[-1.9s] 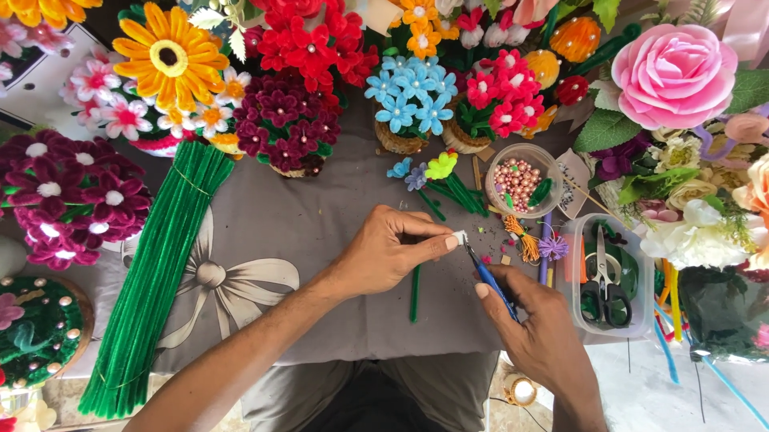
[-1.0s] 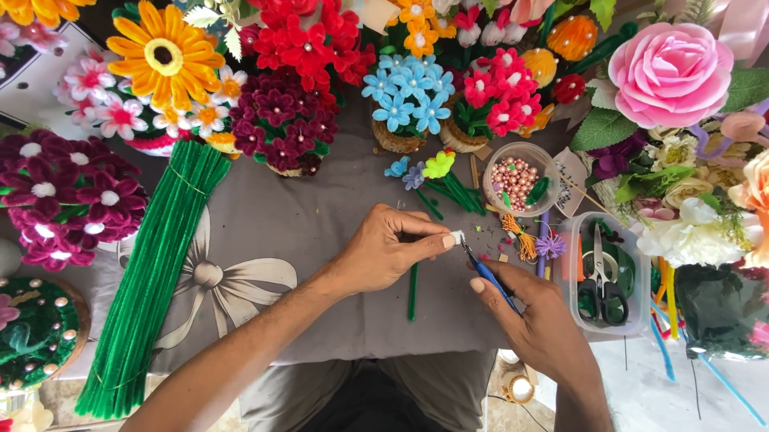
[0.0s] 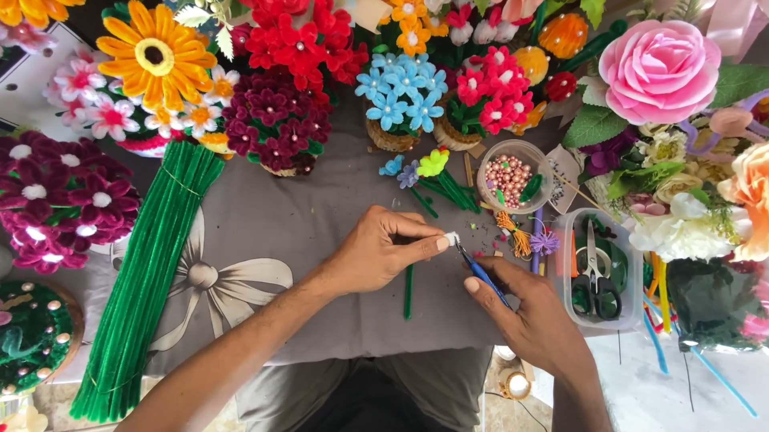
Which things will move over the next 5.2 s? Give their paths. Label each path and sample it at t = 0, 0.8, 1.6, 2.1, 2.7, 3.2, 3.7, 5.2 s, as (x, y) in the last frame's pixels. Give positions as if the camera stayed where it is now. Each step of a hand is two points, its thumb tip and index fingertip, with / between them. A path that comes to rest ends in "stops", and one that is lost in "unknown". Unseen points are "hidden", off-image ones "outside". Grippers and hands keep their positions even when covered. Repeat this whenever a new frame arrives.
blue-handled cutting pliers: (482, 276) (485, 278) (487, 282) (488, 286) (480, 287) (482, 287) (487, 270) (456, 326)
white pipe-cleaner flower with green stem: (448, 240) (451, 245) (453, 248) (453, 254) (449, 254) (449, 254) (411, 225) (394, 204)
left hand: (446, 243)/(455, 239) (450, 248)/(458, 246) (452, 251)/(459, 250) (453, 258)/(460, 255) (450, 257)/(456, 253) (450, 257)/(456, 256) (420, 216)/(434, 227) (392, 209)/(400, 219)
right hand: (471, 283)/(466, 261) (476, 283)/(471, 281) (475, 286)/(470, 275) (475, 289)/(487, 305) (471, 291)/(468, 292) (473, 289)/(475, 297) (473, 276)/(505, 261) (399, 204)/(396, 205)

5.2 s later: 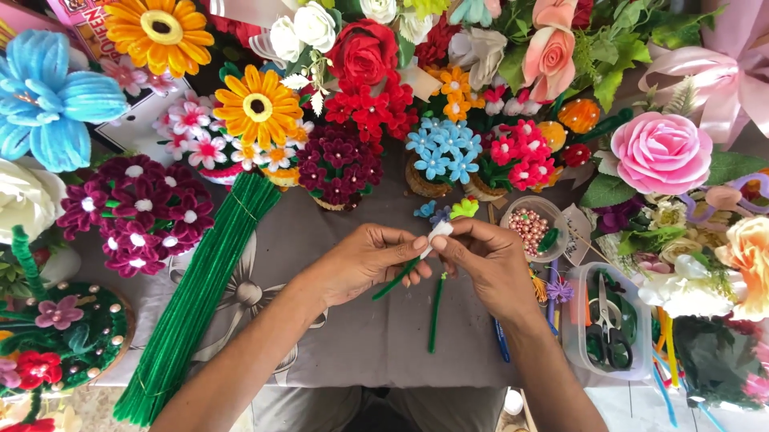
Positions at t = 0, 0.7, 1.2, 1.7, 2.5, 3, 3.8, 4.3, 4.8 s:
white pipe-cleaner flower with green stem: (433, 240) (427, 233) (427, 232) (425, 235) (412, 225) (405, 223) (426, 243) (417, 234) (411, 227)
left hand: (431, 244)/(435, 254) (423, 246)/(426, 244) (422, 246)/(428, 244) (423, 249)/(425, 242) (411, 231)/(414, 225) (405, 225)/(408, 221) (422, 249)/(424, 241) (416, 238)/(418, 238) (406, 228)/(411, 231)
right hand: (437, 240)/(435, 241) (430, 230)/(428, 235) (437, 231)/(431, 222) (441, 228)/(445, 222) (448, 229)/(450, 230) (437, 248)/(437, 248) (449, 228)/(448, 229) (447, 227)/(445, 230) (429, 247)/(429, 255)

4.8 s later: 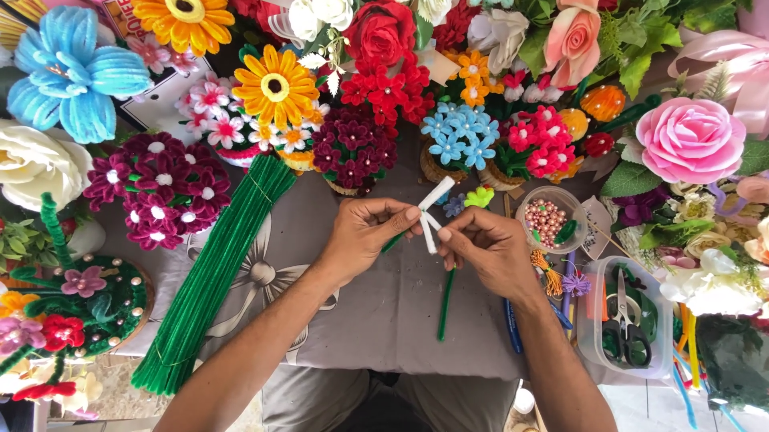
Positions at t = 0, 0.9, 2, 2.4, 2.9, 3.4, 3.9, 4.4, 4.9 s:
white pipe-cleaner flower with green stem: (423, 211) (441, 233) (435, 228) stops
left hand: (418, 211)/(423, 216) (443, 236)/(439, 221) (431, 226)/(435, 221) (434, 229)/(438, 227) (433, 230)/(436, 226) (433, 226)/(434, 213) (425, 219)/(429, 214) (428, 223)/(424, 216) (426, 224)/(427, 221)
right hand: (440, 231)/(440, 239) (448, 229)/(452, 227) (440, 230)/(443, 222) (443, 227)/(447, 222) (445, 230)/(447, 229) (436, 232)/(433, 221) stops

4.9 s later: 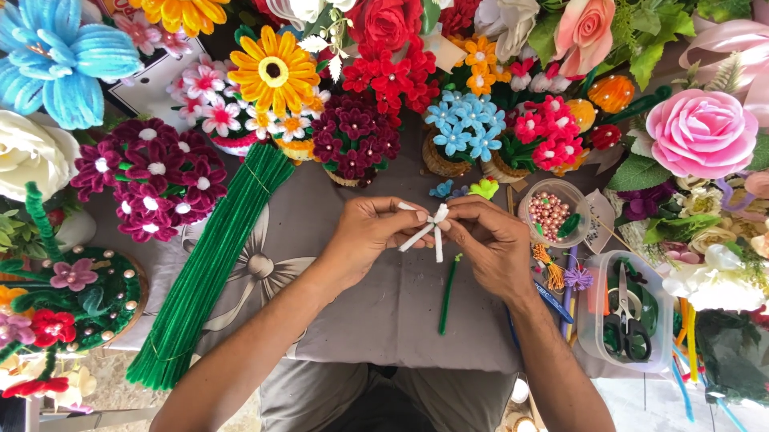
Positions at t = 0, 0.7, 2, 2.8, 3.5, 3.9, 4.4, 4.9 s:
left hand: (429, 217)/(430, 214) (437, 223)/(436, 213) (430, 223)/(437, 218) (435, 222)/(443, 216) (435, 222)/(438, 212) (435, 227)/(439, 215) stops
right hand: (442, 218)/(442, 216) (451, 224)/(453, 213) (454, 214)/(456, 208) (439, 232)/(446, 203) (456, 213)/(453, 212) (457, 210)/(452, 212) (454, 218)/(456, 213) (449, 222)/(451, 218)

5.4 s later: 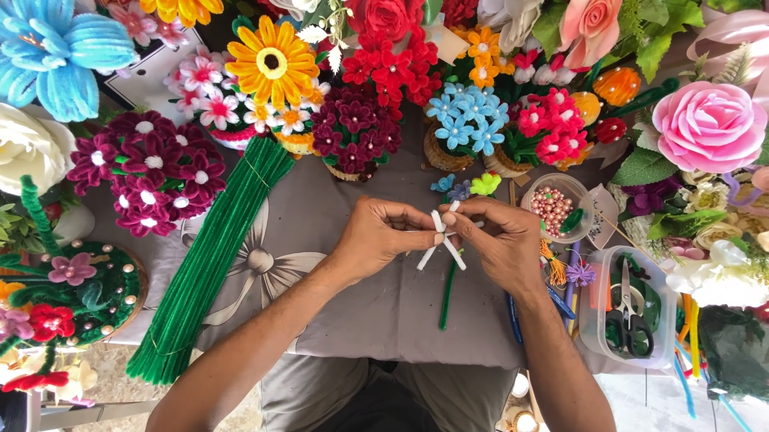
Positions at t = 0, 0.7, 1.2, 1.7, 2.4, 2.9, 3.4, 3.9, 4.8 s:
white pipe-cleaner flower with green stem: (442, 233) (433, 216) (436, 214) (433, 216) (432, 215) (431, 215) (433, 215) (437, 219) (440, 219)
left hand: (446, 241)/(439, 224) (433, 219)/(429, 212) (438, 212)/(437, 208) (429, 207)/(428, 215) (433, 212)/(429, 216) (430, 205)/(430, 215) (430, 211)/(431, 211) (436, 222)/(434, 213) (440, 229)/(435, 208)
right hand: (447, 217)/(448, 210) (438, 228)/(437, 205) (439, 221)/(440, 211) (439, 223)/(440, 214) (439, 226)/(440, 219) (443, 224)/(441, 221) (439, 225)/(439, 223) (448, 223)/(446, 205) (456, 207)/(456, 203)

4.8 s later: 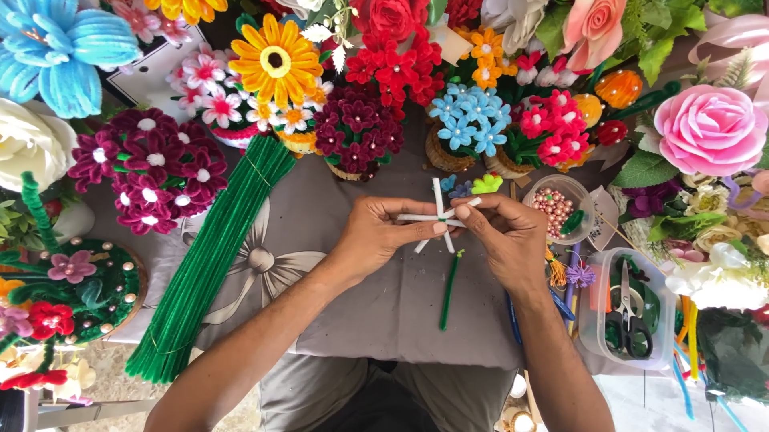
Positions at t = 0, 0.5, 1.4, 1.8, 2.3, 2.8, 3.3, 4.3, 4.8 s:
left hand: (442, 230)/(438, 209) (442, 228)/(439, 211) (440, 227)/(436, 214) (441, 230)/(438, 215) (435, 229)/(434, 217) (435, 231)/(433, 220) (436, 234)/(435, 222) (439, 220)/(439, 212) (436, 211)/(435, 207)
right hand: (458, 209)/(458, 204) (456, 209)/(453, 205) (453, 208)/(452, 206) (453, 213)/(450, 208) (451, 213)/(452, 203) (457, 210)/(456, 204) (466, 208)/(459, 210) (454, 213)/(456, 201) (446, 209)/(448, 189)

